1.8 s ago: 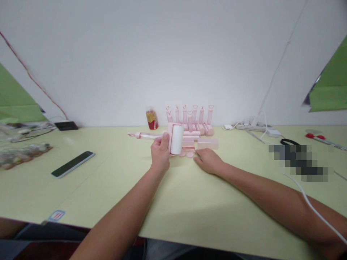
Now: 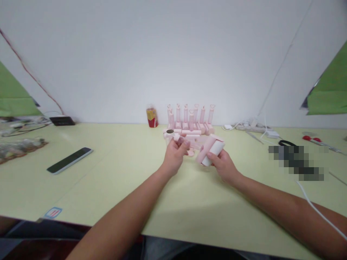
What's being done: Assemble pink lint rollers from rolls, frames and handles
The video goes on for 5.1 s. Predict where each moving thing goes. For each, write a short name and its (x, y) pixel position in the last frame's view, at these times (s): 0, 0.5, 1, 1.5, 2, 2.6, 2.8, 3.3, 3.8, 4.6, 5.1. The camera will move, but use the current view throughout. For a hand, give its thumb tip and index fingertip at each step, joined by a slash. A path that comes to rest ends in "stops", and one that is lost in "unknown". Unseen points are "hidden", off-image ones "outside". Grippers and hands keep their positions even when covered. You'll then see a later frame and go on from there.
white adhesive roll: (213, 153) (217, 161) (205, 179) (203, 177) (203, 171) (208, 161) (209, 160) (207, 163) (210, 160) (210, 161) (206, 160)
pink roller frame: (205, 149) (207, 162) (199, 186) (197, 185) (197, 181) (202, 178) (204, 179) (207, 185) stops
translucent pink handle tube: (189, 143) (197, 160) (180, 188) (180, 192) (181, 189) (194, 196) (200, 201) (210, 209) stops
pink heart-loop handle cap: (173, 136) (190, 154) (178, 175) (163, 201) (166, 201) (185, 217) (197, 224) (215, 239) stops
left hand: (189, 140)/(187, 136) (201, 156)/(202, 147) (207, 163)/(203, 165) (205, 161)/(196, 163) (208, 158)/(193, 158) (197, 150)/(198, 159) (199, 157)/(197, 166) (195, 157)/(198, 152) (199, 162)/(199, 165) (197, 163)/(198, 164) (192, 158)/(192, 161)
right hand: (207, 153)/(204, 149) (210, 164)/(209, 157) (199, 183)/(196, 173) (197, 180)/(195, 172) (198, 173)/(198, 169) (204, 166)/(206, 164) (205, 165)/(205, 159) (209, 172)/(206, 161) (214, 165)/(210, 154) (213, 167)/(210, 155) (220, 160)/(212, 152)

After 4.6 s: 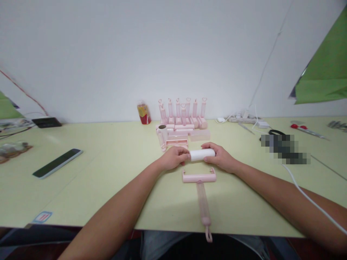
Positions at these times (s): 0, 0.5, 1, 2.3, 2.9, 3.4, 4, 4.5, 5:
white adhesive roll: (202, 155) (198, 153) (197, 155) (196, 156) (196, 151) (197, 151) (220, 128) stops
round pink end cap: hidden (184, 153) (183, 154) (183, 158) (184, 162) (184, 162) (184, 162) (184, 162) (193, 154)
left hand: (190, 157)/(191, 158) (185, 153)/(185, 156) (184, 154)/(185, 157) (183, 157)/(184, 155) (180, 158)/(182, 156) (191, 158)/(187, 154) (184, 149)/(181, 154) (179, 163)/(180, 164) (192, 155)/(193, 156)
right hand: (206, 160)/(202, 149) (212, 153)/(205, 146) (210, 153)/(204, 149) (211, 153)/(207, 148) (212, 151)/(211, 153) (208, 151)/(208, 149) (222, 122)/(227, 117) (215, 136)/(214, 132) (203, 156)/(195, 156)

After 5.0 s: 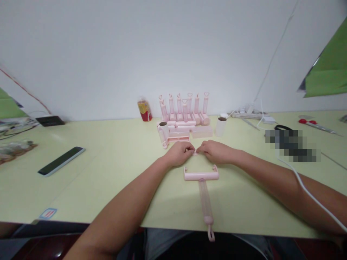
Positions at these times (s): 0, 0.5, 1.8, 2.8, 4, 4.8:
pink roller frame: (201, 176) (201, 176) (193, 162) (188, 144) (206, 139) (206, 138)
translucent pink handle tube: (205, 199) (205, 199) (203, 157) (203, 162) (207, 162) (208, 166)
pink heart-loop handle cap: (210, 227) (210, 227) (210, 227) (210, 227) (210, 227) (222, 175)
round pink end cap: (194, 152) (200, 146) hidden (200, 148) stops
left hand: (193, 153)/(195, 154) (189, 145)/(189, 147) (200, 152)/(200, 156) (192, 145)/(189, 149) (193, 148)/(192, 151) (200, 165)/(203, 159)
right hand: (204, 153)/(196, 154) (203, 148)/(202, 147) (206, 165)/(203, 161) (205, 167)/(208, 165) (216, 142)/(212, 141) (203, 155)/(199, 156)

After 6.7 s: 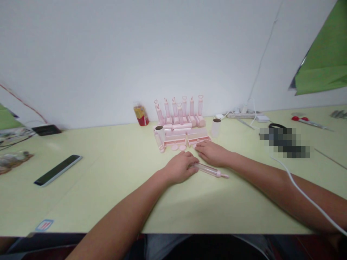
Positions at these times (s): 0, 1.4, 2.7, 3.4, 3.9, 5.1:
translucent pink handle tube: (206, 169) (197, 163) (188, 157) (221, 137) (220, 145) (215, 134)
pink heart-loop handle cap: (221, 175) (204, 160) (206, 160) stops
left hand: (197, 170)/(200, 164) (203, 167)/(198, 166) (190, 147)/(186, 145) (202, 159)/(199, 158) (204, 162)/(201, 165) (202, 164)/(200, 166)
right hand: (199, 154)/(198, 155) (196, 160)/(206, 170) (202, 163)/(209, 160) (220, 130)/(222, 133) (213, 138)/(216, 143) (214, 137)/(215, 137)

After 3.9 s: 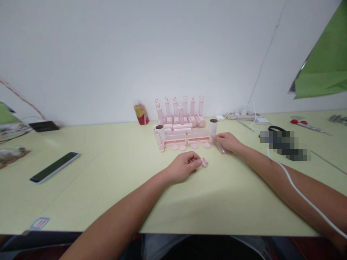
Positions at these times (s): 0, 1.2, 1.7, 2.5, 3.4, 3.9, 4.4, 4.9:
translucent pink handle tube: (220, 146) (215, 135) stops
pink heart-loop handle cap: (204, 162) (204, 162) (204, 162) (204, 162) (217, 138) stops
pink roller frame with heart-loop handle: (181, 121) (181, 121) (181, 121) (181, 121) (181, 121) (181, 121) (181, 120) (191, 108)
left hand: (204, 163)/(201, 165) (202, 164)/(200, 166) (202, 165)/(200, 166) (202, 165)/(200, 167) (201, 165)/(199, 167) (191, 138)/(189, 139) (182, 112)/(179, 114) (186, 93)/(183, 99)
right hand: (213, 138)/(216, 144) (214, 138)/(215, 138) (212, 137)/(214, 137) (216, 139)/(218, 142) (220, 137)/(220, 138) (221, 138)/(218, 135) (228, 133)/(225, 132) (208, 137)/(207, 131)

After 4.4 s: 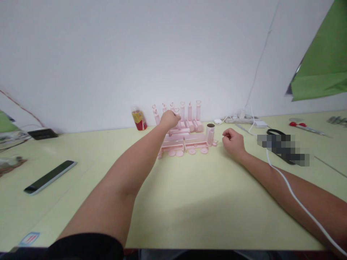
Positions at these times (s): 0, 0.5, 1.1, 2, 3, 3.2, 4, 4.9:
pink roller frame with heart-loop handle: (178, 126) (186, 114) (175, 142) (163, 143) (190, 196) (179, 202) (183, 209) (184, 209)
white adhesive roll: hidden (190, 127) (195, 146) (176, 151) (200, 188) (195, 200) (199, 197) (200, 195)
translucent pink roller cover: hidden (193, 129) (206, 147) (197, 157) (196, 161) stops
left hand: (180, 118)/(177, 119) (181, 100)/(179, 106) (174, 140)/(178, 142) (159, 137)/(164, 144) (197, 165)/(196, 170) (198, 172)/(193, 178) (197, 174)/(186, 175) (200, 173)/(189, 177)
right hand: (226, 138)/(223, 137) (205, 143)/(205, 137) (205, 150)/(206, 133) (200, 160)/(197, 148) (188, 184)/(188, 172) (184, 192)/(181, 179) (185, 192)/(184, 190) (186, 190)/(184, 187)

